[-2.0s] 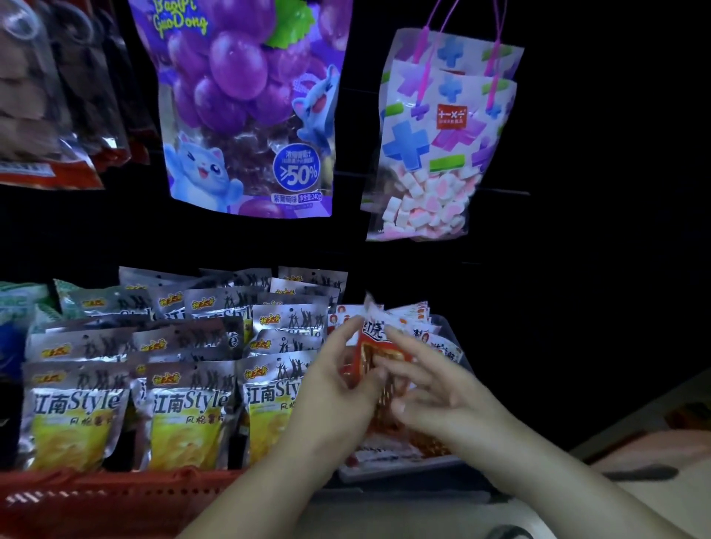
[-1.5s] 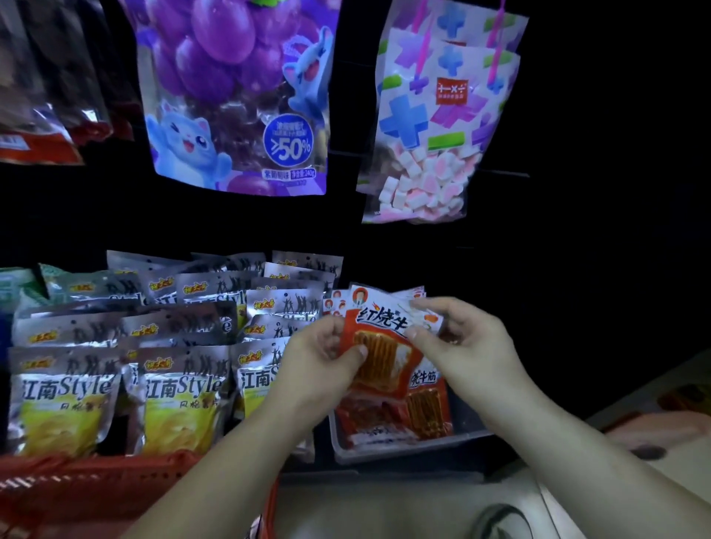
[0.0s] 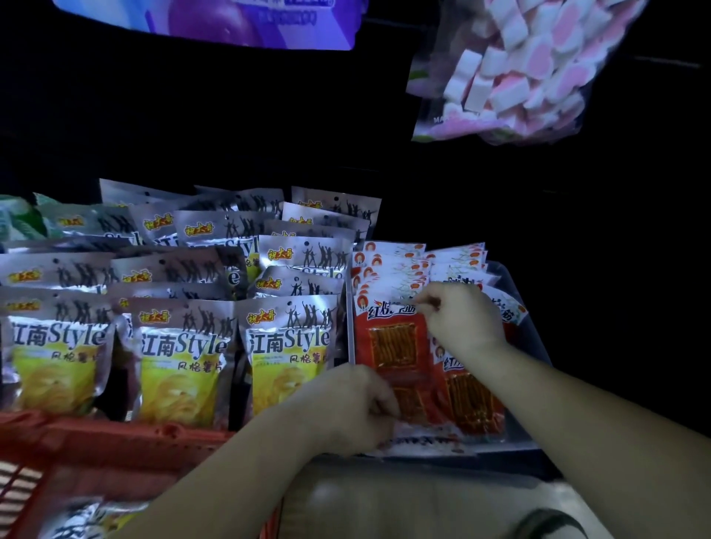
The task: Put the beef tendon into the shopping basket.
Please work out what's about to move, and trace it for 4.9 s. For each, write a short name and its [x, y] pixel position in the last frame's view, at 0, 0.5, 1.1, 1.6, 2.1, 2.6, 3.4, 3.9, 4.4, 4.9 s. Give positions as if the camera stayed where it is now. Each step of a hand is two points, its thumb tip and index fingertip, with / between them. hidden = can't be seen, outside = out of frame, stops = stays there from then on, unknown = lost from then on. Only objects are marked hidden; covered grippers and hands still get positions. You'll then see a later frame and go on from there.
red beef tendon packet: [392, 342] [411, 339] [456, 451] [416, 476] outside outside outside stops
red beef tendon packet: hidden hidden hidden hidden [315, 440] [315, 440] [390, 350] [389, 345] [403, 339] [433, 367]
left hand: [394, 417]/[398, 415] [376, 350]/[367, 343] [415, 401]/[410, 299] [368, 362]/[363, 281] outside/[27, 415] [42, 513]/[55, 499] [343, 343]/[358, 333] [341, 356]/[358, 349] [417, 424]/[403, 419] [380, 343]/[354, 323]
right hand: [418, 301]/[414, 294] [447, 295]/[453, 302] [501, 333]/[506, 302] [430, 407]/[453, 290] [116, 486]/[97, 436] [156, 482]/[199, 460] [414, 320]/[410, 298] [408, 321]/[413, 320] [414, 305]/[423, 304] [422, 284]/[440, 263]

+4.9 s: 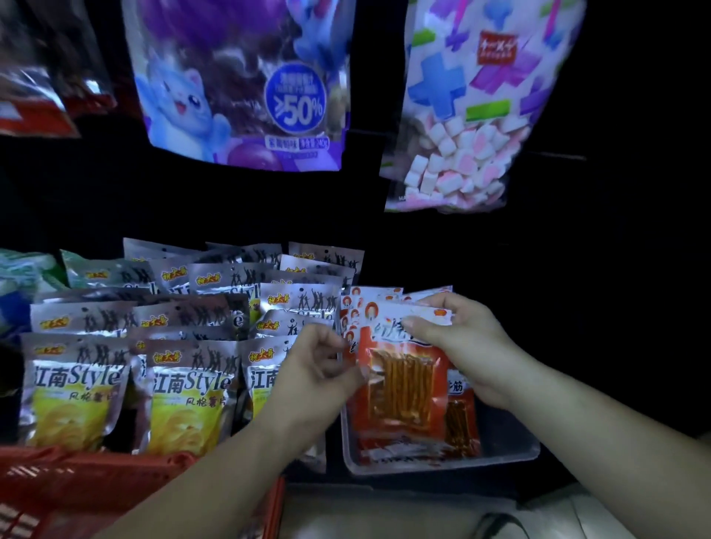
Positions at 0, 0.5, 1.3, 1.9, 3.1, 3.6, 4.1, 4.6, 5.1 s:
red beef tendon packet: [402, 380] [354, 410] [348, 456] [341, 379] [342, 399] [355, 416] [365, 387] [366, 377] [385, 407]
left hand: [364, 369]/[343, 353] [322, 369]/[311, 300] [306, 381]/[312, 318] [262, 338]/[250, 314] [372, 449]/[370, 342] [396, 442]/[350, 334] [383, 413]/[381, 320] [337, 366]/[349, 374] [345, 380]/[348, 360]
right hand: [395, 320]/[409, 304] [377, 400]/[413, 309] [378, 398]/[344, 333] [392, 364]/[386, 298] [356, 365]/[353, 296] [383, 359]/[389, 261] [408, 327]/[390, 289] [400, 357]/[410, 348] [395, 378]/[388, 382]

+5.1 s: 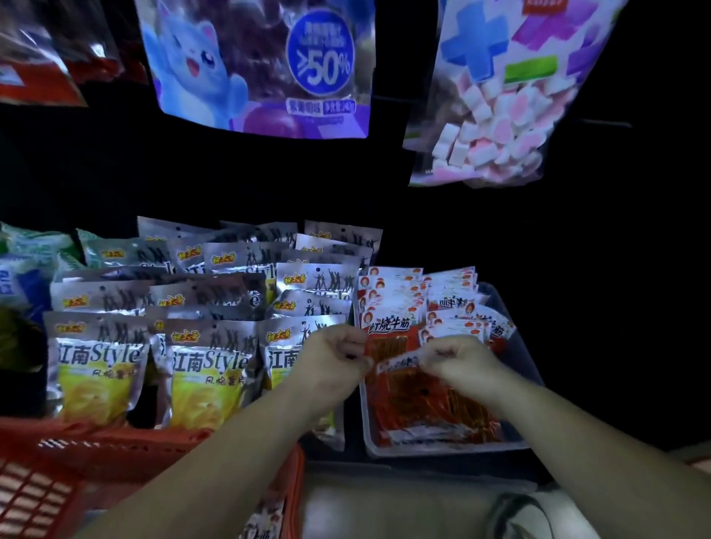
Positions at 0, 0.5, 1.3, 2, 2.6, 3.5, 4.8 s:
red beef tendon packet: [409, 391] [410, 403] [414, 410] [414, 410] hidden hidden hidden
red beef tendon packet: [390, 342] [390, 342] [390, 342] [394, 345] [434, 348] [400, 486] [391, 370]
left hand: [365, 363]/[368, 343] [385, 372]/[401, 369] [382, 403]/[393, 404] [408, 390]/[413, 391] [400, 341]/[388, 321] [354, 356]/[371, 291] [363, 341]/[360, 311]
right hand: [417, 361]/[410, 365] [425, 370]/[416, 368] [427, 368]/[423, 395] [411, 329]/[414, 328] [427, 301]/[437, 281] [401, 387]/[390, 326] [419, 369]/[429, 292]

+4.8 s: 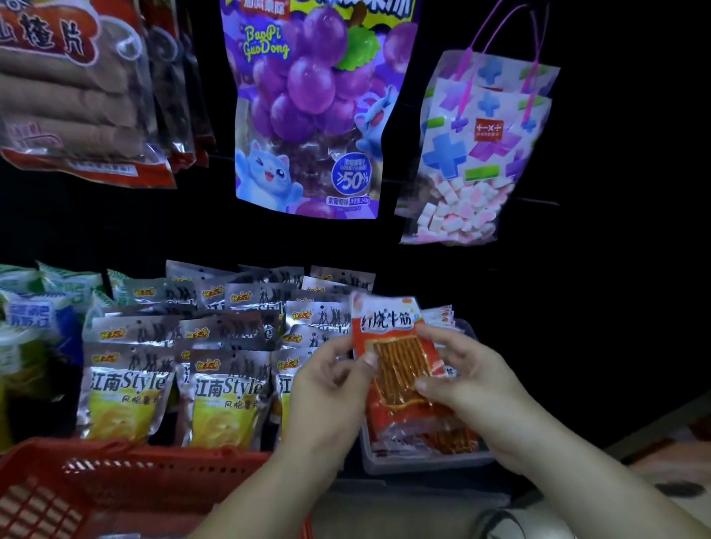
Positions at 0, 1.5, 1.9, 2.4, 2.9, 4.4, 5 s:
red beef tendon packet: [400, 369] [406, 388] [409, 363] [395, 403] [402, 413] [403, 414] [410, 419]
left hand: [375, 357]/[372, 337] [390, 374]/[399, 357] [374, 357]/[386, 341] [351, 369]/[365, 358] [371, 391]/[384, 386] [369, 384]/[384, 381] [401, 426]/[391, 436]
right hand: [413, 379]/[418, 323] [426, 353]/[434, 310] [426, 345]/[431, 335] [393, 390]/[395, 391] [407, 386]/[402, 380] [408, 394]/[406, 426] [415, 395]/[407, 422]

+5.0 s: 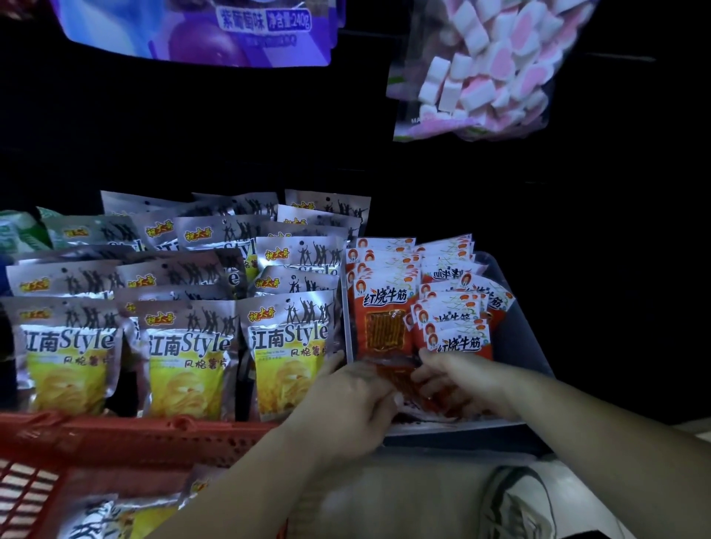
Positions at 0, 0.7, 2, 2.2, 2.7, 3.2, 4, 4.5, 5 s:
red beef tendon packet: [407, 389] [402, 385] [389, 382] stops
red beef tendon packet: [384, 325] [384, 325] [406, 311] [394, 322] [374, 305] [364, 300] [383, 341] [374, 348] [372, 295]
left hand: [397, 394]/[387, 401] [377, 366]/[388, 364] [365, 304]/[364, 278] [355, 311]/[357, 264] [365, 331]/[336, 265] [375, 355]/[359, 299] [370, 362]/[366, 312] [356, 339]/[322, 277] [397, 305]/[405, 287]
right hand: [419, 349]/[411, 380] [409, 359]/[417, 376] [405, 275]/[428, 226] [399, 305]/[412, 258] [393, 314]/[381, 277] [388, 322]/[382, 274] [404, 324]/[390, 266] [387, 308]/[395, 244] [379, 291]/[375, 246]

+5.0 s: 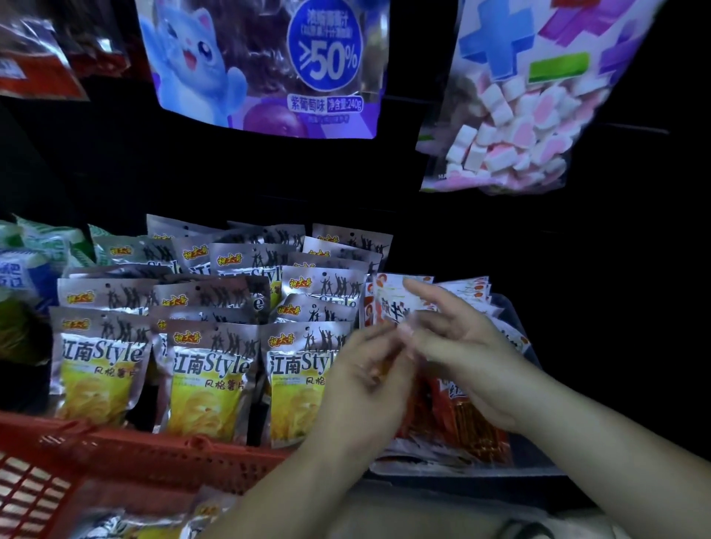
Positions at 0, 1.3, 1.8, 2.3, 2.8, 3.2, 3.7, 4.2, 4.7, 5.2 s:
red beef tendon packet: [398, 339] [403, 366] [429, 338] [409, 413] [412, 408] [412, 408] [412, 408] hidden hidden hidden
red beef tendon packet: hidden hidden [397, 350] [397, 350] [400, 347] [396, 352] [407, 340] [412, 399] hidden hidden
left hand: [417, 347]/[425, 330] [401, 367]/[398, 329] [365, 366]/[363, 336] [374, 385]/[390, 370] [412, 409]/[428, 380] [403, 385]/[400, 388] [380, 370]/[387, 368] [383, 355]/[388, 328] [352, 396]/[351, 303] [201, 318]/[209, 243]
right hand: [400, 332]/[399, 288] [421, 323]/[437, 290] [437, 338]/[444, 303] [429, 406]/[410, 379] [415, 323]/[414, 293] [409, 324]/[415, 321] [437, 311]/[434, 313] [414, 334]/[433, 289] [397, 405]/[431, 270] [329, 410]/[322, 302]

